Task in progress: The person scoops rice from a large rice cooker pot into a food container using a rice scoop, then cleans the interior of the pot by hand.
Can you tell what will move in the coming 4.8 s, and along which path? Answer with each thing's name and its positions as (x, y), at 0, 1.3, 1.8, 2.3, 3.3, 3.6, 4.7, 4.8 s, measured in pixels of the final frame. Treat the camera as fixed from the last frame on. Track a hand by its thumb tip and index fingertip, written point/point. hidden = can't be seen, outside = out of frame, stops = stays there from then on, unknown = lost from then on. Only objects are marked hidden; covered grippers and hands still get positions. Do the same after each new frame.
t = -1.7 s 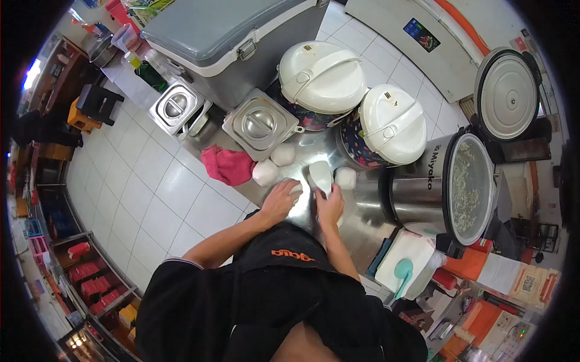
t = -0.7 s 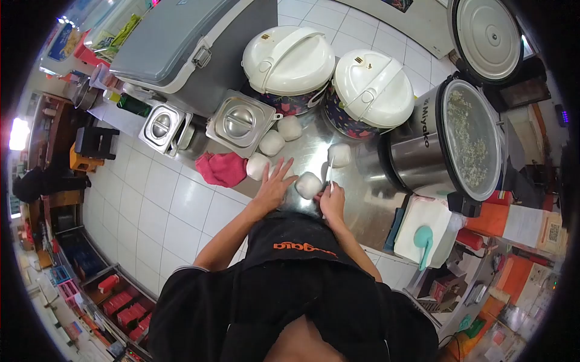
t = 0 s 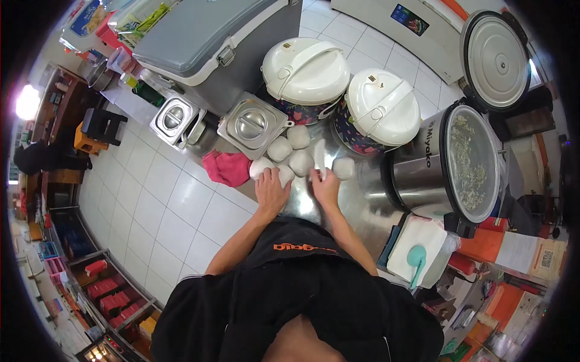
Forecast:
white plastic rice paddle: (320, 158) (334, 169) (258, 164) (125, 181) (71, 116) (77, 96) (77, 62) (76, 61)
left hand: (290, 183)/(278, 170) (285, 202)/(285, 200) (224, 257)/(227, 258) (190, 259)/(197, 263) (80, 161)/(83, 163) (46, 82)/(45, 80) unknown
right hand: (307, 175)/(317, 176) (321, 181)/(328, 175) (251, 180)/(251, 181) (125, 196)/(132, 193) (66, 125)/(69, 129) (74, 101)/(76, 104) (81, 57)/(80, 63) (80, 57)/(79, 62)

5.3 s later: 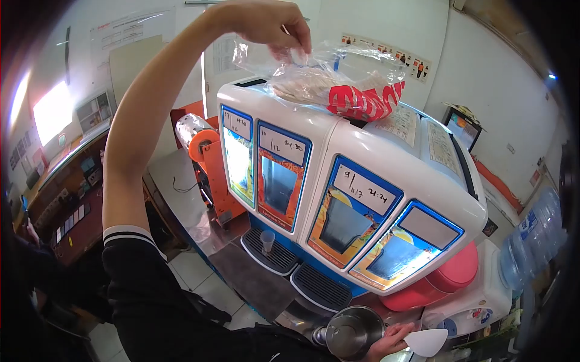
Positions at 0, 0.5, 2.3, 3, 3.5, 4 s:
white plastic rice paddle: (424, 342) (418, 342) outside hidden hidden hidden
folded white paper napkins: hidden hidden (395, 239) outside hidden hidden
clear plastic bag with red lettering: (333, 83) (337, 84) (441, 135) hidden hidden hidden
left hand: (304, 41)/(302, 51) (315, 71)/(328, 66) (349, 251)/(335, 222) outside unknown
right hand: (413, 324)/(405, 324) (406, 325)/(395, 331) (405, 348)/(390, 351) unknown

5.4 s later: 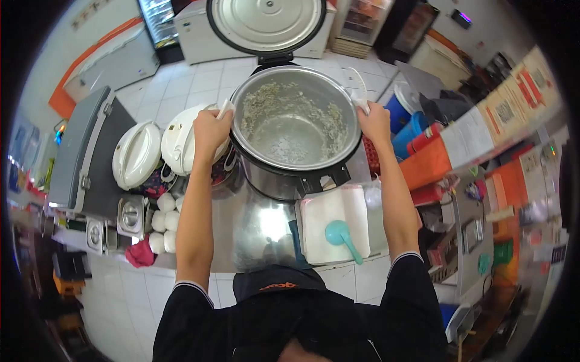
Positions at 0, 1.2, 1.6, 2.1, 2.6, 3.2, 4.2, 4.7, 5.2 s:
white plastic rice paddle: (360, 88) (366, 76) (375, 60) (453, 22) (432, 6) (409, 13) (222, 13) (184, 41) (190, 33)
metal rice cooker inner pot: (295, 119) (296, 117) (301, 105) (264, 101) (269, 72) (267, 43) (268, 55) (255, 26) (256, 30)
folded white paper napkins: (224, 110) (235, 119) (234, 100) (137, 104) (135, 128) (138, 98) (164, 101) (193, 79) (194, 87)
folded white paper napkins: (360, 103) (349, 107) (361, 93) (434, 64) (409, 64) (384, 39) hidden hidden hidden
left hand: (231, 108)/(225, 116) (232, 117)/(226, 119) (230, 99)/(230, 103) (122, 100)/(139, 88) (127, 114)/(134, 109) (128, 88)/(134, 91) (145, 95)/(152, 106) (178, 82)/(182, 87) (184, 88)/(189, 91)
right hand: (363, 105)/(367, 106) (356, 103)/(359, 103) (365, 89)/(367, 89) (439, 50)/(431, 46) (411, 44)/(404, 42) (389, 26)/(387, 31) outside/(269, 8) (207, 26)/(215, 38) (201, 19)/(220, 31)

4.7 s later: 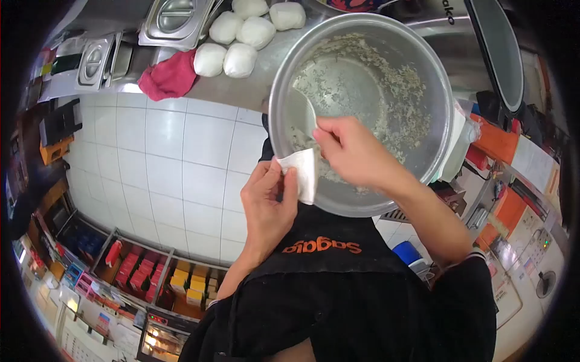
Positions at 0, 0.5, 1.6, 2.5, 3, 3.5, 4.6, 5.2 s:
white plastic rice paddle: (303, 115) (311, 124) (301, 142) (309, 151) (298, 138) (309, 156) (328, 168) (342, 177)
metal rice cooker inner pot: (361, 115) (359, 114) (359, 125) (360, 122) (363, 126) (362, 128) (355, 133) (352, 137)
folded white paper napkins: (302, 173) (300, 175) (301, 188) (301, 188) (300, 192) (296, 192) (298, 188) (302, 185)
left hand: (292, 170)/(291, 161) (294, 173)/(295, 166) (299, 187)/(299, 180) (298, 186)/(298, 184) (298, 188)/(299, 184) (294, 189)/(297, 188) (291, 184)/(293, 176) (288, 183)/(287, 171)
right hand: (326, 141)/(326, 146) (326, 143)/(332, 152) (320, 148)/(324, 152) (330, 149)/(331, 153) (317, 149)/(322, 152) (334, 170)/(332, 170) (354, 173)/(359, 170) (362, 176)/(370, 173)

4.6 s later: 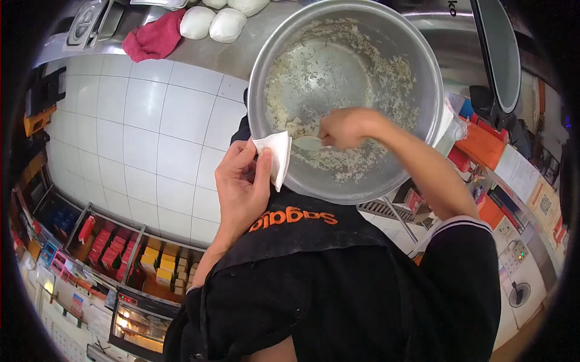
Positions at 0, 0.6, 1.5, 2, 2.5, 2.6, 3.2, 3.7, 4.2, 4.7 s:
white plastic rice paddle: (309, 143) (323, 154) (359, 174) (338, 154) (356, 90) (358, 66) outside (366, 91) (336, 148) (320, 116)
metal rice cooker inner pot: (345, 100) (341, 104) (351, 114) (359, 116) (377, 111) (380, 111) (375, 80) (380, 89) (391, 105) (382, 103)
folded white paper napkins: (275, 157) (280, 154) (292, 152) (301, 152) (293, 144) (294, 131) (289, 125) (242, 86) (289, 127) (300, 153)
left hand: (269, 152)/(271, 144) (266, 149)/(266, 137) (276, 145)/(271, 150) (287, 143)/(280, 148) (287, 137)/(283, 130) (290, 130)/(284, 122) (292, 125)/(292, 125) (241, 100)/(244, 113) (291, 117)/(286, 111) (295, 145)/(296, 142)
right hand: (337, 150)/(343, 148) (344, 155)/(353, 153) (378, 173)/(383, 169) (361, 155)/(365, 155) (390, 115)/(378, 99) (395, 105)/(380, 84) (385, 49)/(374, 33) (390, 122)/(384, 118) (361, 170)/(352, 167) (340, 140)/(343, 147)

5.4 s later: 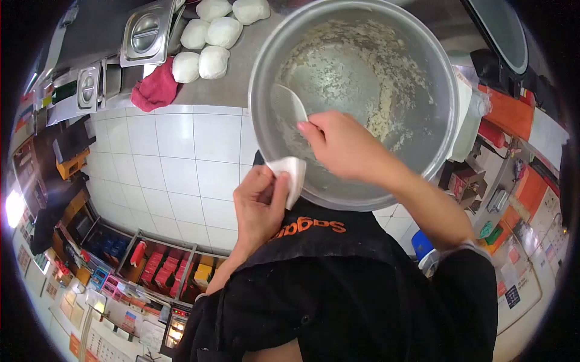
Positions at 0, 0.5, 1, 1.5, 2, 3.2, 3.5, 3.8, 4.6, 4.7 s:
white plastic rice paddle: (290, 107) (282, 114) (301, 122) (285, 131) (279, 128) (277, 114) (274, 104) (274, 80) (286, 79) (285, 99)
metal rice cooker inner pot: (353, 104) (344, 97) (340, 97) (347, 93) (336, 94) (338, 89) (337, 91) (341, 93) (363, 102) (359, 102)
folded white paper napkins: (290, 177) (290, 179) (246, 147) (264, 144) (262, 153) (277, 165) (277, 169) (279, 175) (273, 150) (276, 155)
left hand: (280, 176)/(283, 172) (281, 175)/(284, 173) (244, 148)/(242, 138) (255, 138)/(257, 133) (251, 149)/(251, 139) (271, 160)/(273, 161) (272, 162)/(274, 163) (278, 168)/(280, 166) (268, 142)/(269, 133) (273, 148)/(275, 141)
right hand: (307, 136)/(319, 150) (298, 134)/(310, 142) (339, 154)/(324, 138) (308, 153)/(306, 142) (298, 147)/(301, 139) (298, 124)/(301, 123) (291, 119)/(296, 121) (287, 105)/(295, 107) (298, 116)/(302, 106) (302, 121)/(306, 117)

